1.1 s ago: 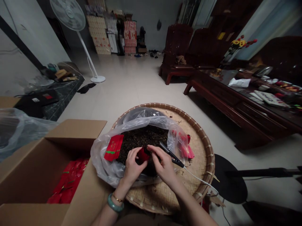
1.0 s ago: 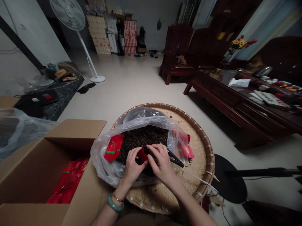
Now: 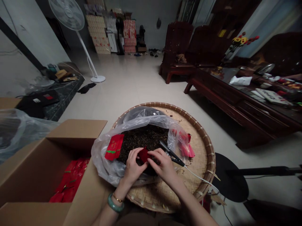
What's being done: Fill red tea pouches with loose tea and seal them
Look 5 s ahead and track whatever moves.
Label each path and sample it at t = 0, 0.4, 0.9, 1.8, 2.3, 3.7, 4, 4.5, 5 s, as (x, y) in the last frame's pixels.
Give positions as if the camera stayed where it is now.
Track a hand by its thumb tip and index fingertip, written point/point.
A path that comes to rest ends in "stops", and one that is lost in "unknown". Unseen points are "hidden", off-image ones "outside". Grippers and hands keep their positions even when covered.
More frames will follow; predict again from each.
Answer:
left hand: (145, 159)/(144, 149) (142, 160)/(147, 152) (141, 157)/(145, 157) (143, 157)/(145, 157) (139, 160)/(142, 160) (135, 157)/(138, 156) (134, 158)/(138, 158) (133, 157)/(137, 156) (137, 151)/(138, 144)
right hand: (150, 159)/(147, 154) (149, 159)/(146, 159) (149, 155)/(146, 157) (150, 156)/(143, 150) (154, 151)/(150, 149) (146, 154)/(143, 151) (141, 154)/(135, 151) (145, 150)/(141, 148) (143, 152)/(144, 152)

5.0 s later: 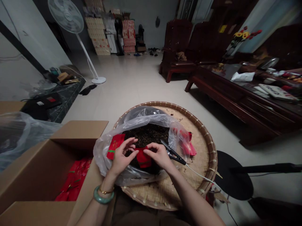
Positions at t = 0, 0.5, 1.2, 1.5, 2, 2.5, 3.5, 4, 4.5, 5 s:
red tea pouch: (143, 157) (146, 161) (147, 170) (148, 169) (146, 162) (149, 166) (149, 162) (149, 163) (150, 160) (152, 166)
black handheld heat sealer: (174, 154) (174, 154) (174, 154) (174, 154) (169, 151) (162, 154) (161, 151) (162, 152) (173, 151) (179, 156)
left hand: (137, 150)/(138, 143) (150, 157)/(149, 154) (154, 171)/(152, 168) (157, 168)/(154, 163) (155, 162)/(151, 158) (159, 166)/(154, 160) (158, 164)/(155, 159) (158, 165)/(155, 160) (158, 163)/(155, 158) (161, 170)/(156, 165)
right hand: (144, 151)/(144, 151) (147, 149)/(148, 150) (143, 155)/(145, 159) (145, 152)/(147, 157) (165, 153)/(164, 142) (155, 159)/(153, 148) (154, 153)/(152, 148) (155, 153)/(152, 149) (166, 151)/(167, 143) (152, 149)/(153, 154)

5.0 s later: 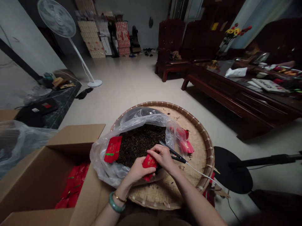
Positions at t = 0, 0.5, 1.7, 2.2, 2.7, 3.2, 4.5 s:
red tea pouch: (113, 149) (113, 149) (114, 150) (114, 150) (114, 151) (140, 165) (145, 160)
black handheld heat sealer: (174, 154) (174, 154) (167, 148) (169, 145) (171, 145) stops
left hand: (158, 170)/(153, 165) (157, 172)/(154, 167) (112, 147)/(109, 143) (113, 149)/(111, 147) (112, 149)/(110, 146) (138, 157)/(136, 158) (144, 160)/(146, 156)
right hand: (148, 149)/(149, 155) (154, 145)/(153, 149) (167, 150)/(166, 141) (166, 147)/(164, 141) (162, 152)/(159, 148) (147, 156)/(143, 146) (148, 163)/(145, 161)

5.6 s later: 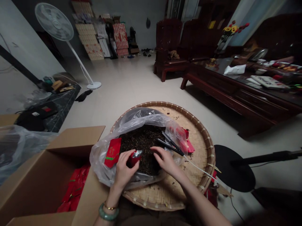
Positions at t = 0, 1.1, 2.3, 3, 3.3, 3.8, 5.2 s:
red tea pouch: (134, 159) (133, 158) (128, 160) (135, 155) (135, 155) (137, 155) (137, 151)
handful of loose tea leaves: hidden hidden (150, 158) (149, 150) (151, 149) (154, 149) (143, 145)
left hand: (136, 160)/(136, 151) (135, 160)/(136, 151) (124, 156)/(125, 156) (130, 153)/(137, 149) (131, 152)/(136, 148) (133, 153)/(141, 148) (137, 149)/(138, 140)
right hand: (154, 155)/(149, 150) (152, 168)/(145, 158) (150, 161)/(146, 157) (154, 144)/(148, 143) (154, 144)/(148, 142) (155, 144)/(151, 142) (153, 138)/(144, 136)

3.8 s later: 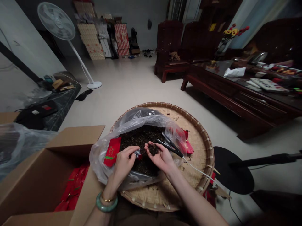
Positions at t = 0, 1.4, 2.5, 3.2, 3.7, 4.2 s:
red tea pouch: (136, 155) (136, 151) (137, 155) (140, 155) (142, 154) (146, 158)
handful of loose tea leaves: (153, 149) (143, 145) hidden hidden hidden hidden
left hand: (133, 152)/(140, 148) (137, 149)/(138, 140) (137, 149)/(136, 141) (140, 151)/(139, 143) (140, 151)/(138, 143) (148, 161)/(148, 159)
right hand: (154, 144)/(151, 142) (153, 138)/(144, 136) (139, 158)/(136, 153) (144, 154)/(142, 145) (146, 153)/(142, 152) (147, 148)/(146, 145)

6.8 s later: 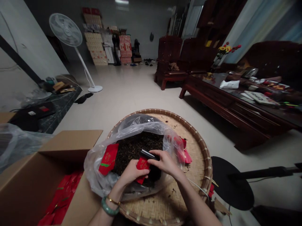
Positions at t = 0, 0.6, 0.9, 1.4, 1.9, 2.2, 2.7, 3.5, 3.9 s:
red tea pouch: (109, 159) (109, 159) (109, 159) (109, 159) (109, 159) (110, 157) (109, 160) (146, 178) (142, 170)
black handheld heat sealer: (154, 157) (167, 151) (169, 159) stops
left hand: (151, 172)/(149, 169) (151, 170)/(149, 167) (153, 173)/(150, 169) (151, 179)/(148, 174) (112, 156)/(112, 152) (111, 156)/(111, 153) (109, 156)/(105, 150) (137, 175)/(142, 168) (141, 167)/(138, 167)
right hand: (149, 160)/(146, 156) (160, 153)/(161, 146) (150, 153)/(150, 151) (156, 147)/(152, 153) (162, 147)/(155, 151) (163, 150)/(156, 154) (156, 163)/(153, 164) (144, 170)/(143, 162) (144, 171)/(144, 166)

